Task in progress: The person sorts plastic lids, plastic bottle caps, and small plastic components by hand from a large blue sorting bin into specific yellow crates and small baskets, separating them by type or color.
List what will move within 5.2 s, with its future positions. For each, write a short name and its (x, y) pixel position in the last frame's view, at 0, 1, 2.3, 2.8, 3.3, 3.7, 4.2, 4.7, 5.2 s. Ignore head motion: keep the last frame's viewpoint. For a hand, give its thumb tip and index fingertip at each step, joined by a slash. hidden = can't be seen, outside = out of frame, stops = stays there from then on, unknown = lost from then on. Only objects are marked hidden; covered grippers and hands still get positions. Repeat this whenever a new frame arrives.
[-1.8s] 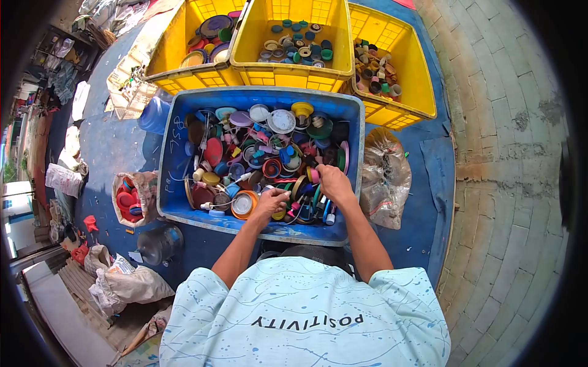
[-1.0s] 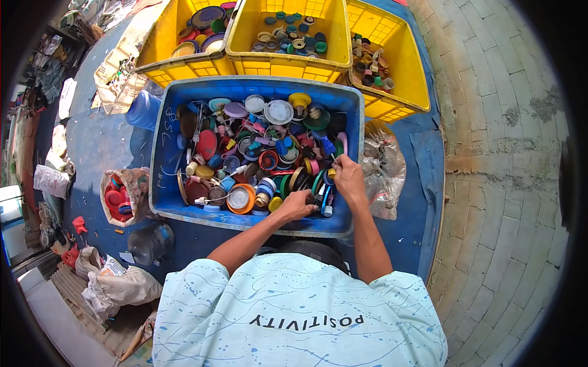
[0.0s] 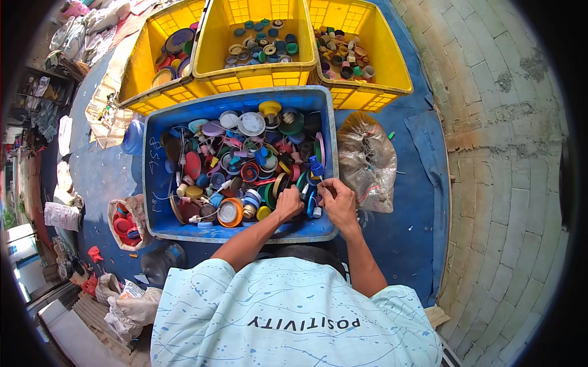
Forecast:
blue pump dispenser head: (316, 167) (282, 191) (193, 263) (150, 302) (117, 266) (83, 200) (83, 150) (87, 124) hidden
black and white pump dispenser head: hidden (280, 213) (196, 280) (149, 315) (119, 281) (87, 226) (73, 164) (81, 139) hidden
left hand: (301, 202)/(293, 192) (273, 219)/(269, 210) (203, 285)/(204, 279) (154, 319)/(155, 314) (123, 284)/(123, 281) (90, 229)/(91, 227) (74, 168)/(76, 168) (82, 140)/(84, 139) (81, 111)/(82, 114)
right hand: (322, 187)/(322, 186) (302, 197)/(298, 193) (208, 278)/(210, 279) (160, 312)/(163, 311) (124, 276)/(126, 275) (86, 210)/(89, 210) (84, 159)/(86, 160) (85, 129)/(88, 131) (81, 104)/(86, 102)

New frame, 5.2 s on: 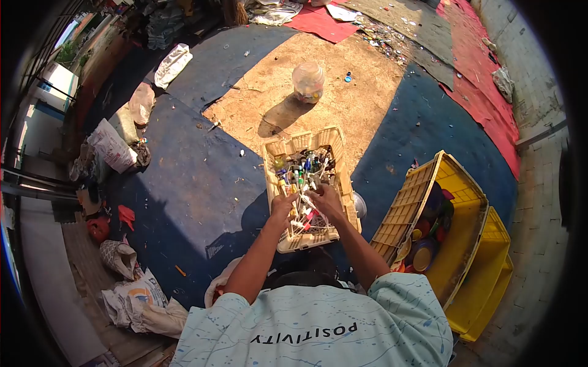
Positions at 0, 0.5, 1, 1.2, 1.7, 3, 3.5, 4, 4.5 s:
left hand: (297, 195)/(292, 197) (275, 259)/(276, 262) (285, 305)/(283, 308) (301, 320)/(294, 323) outside outside outside outside/(417, 366) (405, 358)/(405, 357)
right hand: (309, 191)/(316, 192) (315, 262)/(323, 255) (298, 331)/(307, 324) (309, 350)/(320, 345) outside (398, 366)/(405, 359) (404, 356)/(404, 354) outside outside

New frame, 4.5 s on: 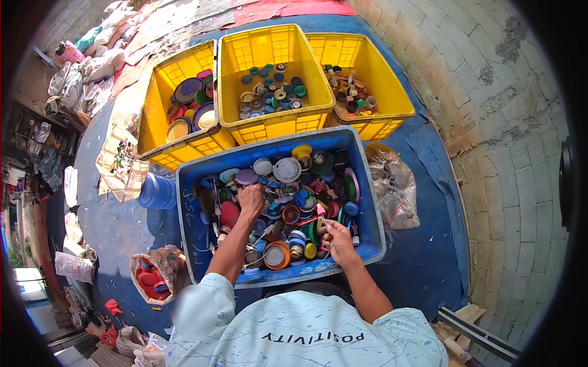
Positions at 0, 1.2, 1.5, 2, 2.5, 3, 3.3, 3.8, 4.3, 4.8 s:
pale blue pump dispenser head: hidden (212, 250) (219, 258) (234, 256) (274, 219) (265, 240) (219, 271) (164, 339) (142, 329) (101, 247)
pink pump dispenser head: (321, 209) hidden hidden (258, 194) (299, 193) (281, 212) (253, 259) (163, 329) (140, 313) (109, 235)
lilac pump dispenser head: hidden hidden hidden hidden (299, 213) (275, 241) (230, 272) (165, 337) (143, 329) (101, 244)
left hand: (262, 193)/(260, 192) (239, 260)/(235, 258) (246, 265)/(242, 265) (260, 265)/(256, 264) (294, 241)/(293, 240) (287, 260)/(284, 256) (244, 286)/(244, 281) (182, 345)/(180, 343) (154, 330)/(151, 328) (110, 251)/(112, 249)
right hand: (327, 223)/(323, 221) (290, 204)/(289, 204) (285, 205)/(283, 202) (282, 200)/(283, 196) (305, 217)/(301, 219) (285, 240)/(285, 240) (243, 280)/(245, 281) (180, 342)/(180, 341) (151, 330)/(152, 328) (110, 254)/(112, 252)

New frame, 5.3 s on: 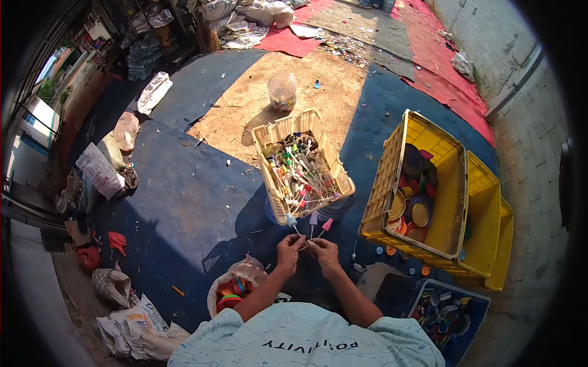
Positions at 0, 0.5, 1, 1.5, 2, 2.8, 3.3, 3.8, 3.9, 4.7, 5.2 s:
large white round lid: (450, 309) (450, 309) (450, 309) (450, 309) (450, 309) (450, 309) (446, 306) (437, 316) (443, 322) (443, 341) (437, 330)
small white round lid: (445, 296) (445, 296) (445, 296) (445, 296) (445, 296) (445, 296) (445, 296) (445, 296) (445, 296) (440, 300) (426, 334)
left hand: (303, 237)/(303, 237) (294, 182)/(293, 184) (329, 228)/(328, 232) (402, 336)/(398, 337) outside (432, 348)/(431, 349) (430, 357)/(429, 358) (438, 346)/(436, 346) (445, 334)/(442, 333) (448, 309)/(443, 305) (439, 347)/(433, 343)
right hand: (310, 241)/(308, 242) (303, 179)/(303, 179) (347, 252)/(352, 250) outside/(378, 366) outside (456, 351)/(458, 347) (460, 314)/(461, 307) (453, 326)/(453, 322) (458, 332)/(460, 329) (460, 348)/(461, 346) (456, 344)/(455, 341)

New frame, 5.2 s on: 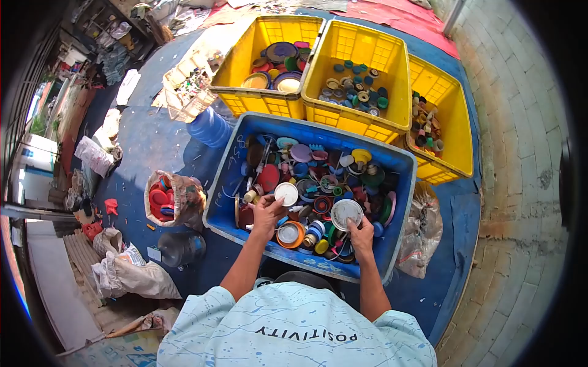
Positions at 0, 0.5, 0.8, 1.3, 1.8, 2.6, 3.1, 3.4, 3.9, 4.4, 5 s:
large white round lid: (346, 215) (302, 188) (254, 195) (217, 191) (233, 150) (288, 85) stops
small white round lid: (286, 194) (238, 217) (188, 226) (175, 206) (188, 146) (251, 83) (251, 83) hidden hidden hidden hidden
left hand: (282, 199)/(276, 195) (214, 231)/(217, 226) (158, 239)/(162, 236) (143, 212)/(147, 210) (156, 140)/(162, 139) (200, 76)/(207, 81) (198, 132)/(198, 136) (205, 185)/(202, 192) (230, 189)/(228, 200) (229, 176)/(231, 181) (274, 154)/(274, 156)
right hand: (350, 220)/(351, 217) (284, 198)/(279, 204) (206, 215)/(205, 213) (167, 199)/(168, 200) (186, 139)/(188, 140) (203, 90)/(209, 94) (189, 158)/(198, 157) (199, 250)/(206, 245) (258, 241)/(257, 235) (319, 181)/(304, 182) (320, 204)/(314, 204)

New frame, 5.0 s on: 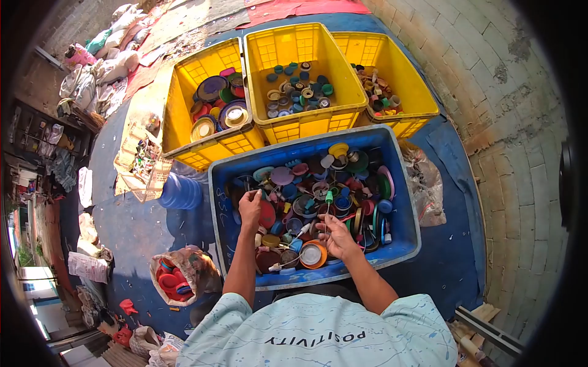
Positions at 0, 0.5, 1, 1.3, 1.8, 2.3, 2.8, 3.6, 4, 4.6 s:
green pump dispenser head: (329, 196) (353, 206) (351, 206) (343, 203) (340, 202) (336, 202) (332, 202) (324, 204) (296, 214) (184, 277)
light pink pump dispenser head: hidden hidden (293, 193) (285, 198) (250, 236) (239, 226) (237, 207) (262, 190) (242, 236) (174, 298)
orange pump dispenser head: hidden hidden hidden hidden hidden hidden (321, 203) (314, 204) (286, 219) (183, 283)
left hand: (259, 191)/(260, 193) (274, 189)/(277, 191) (292, 207)/(294, 214) (283, 212)/(286, 216) (267, 255)/(268, 256) (260, 240)/(259, 240) (259, 218)/(257, 220) (265, 214)/(264, 212) (255, 264)/(253, 255) (185, 316)/(185, 313)
right hand: (328, 216)/(322, 218) (348, 227)/(345, 226) (343, 227)/(339, 227) (335, 224)/(332, 225) (287, 185)/(286, 188) (297, 197)/(296, 200) (329, 232)/(325, 230) (323, 234)/(318, 233) (306, 245)/(300, 243) (205, 299)/(205, 298)

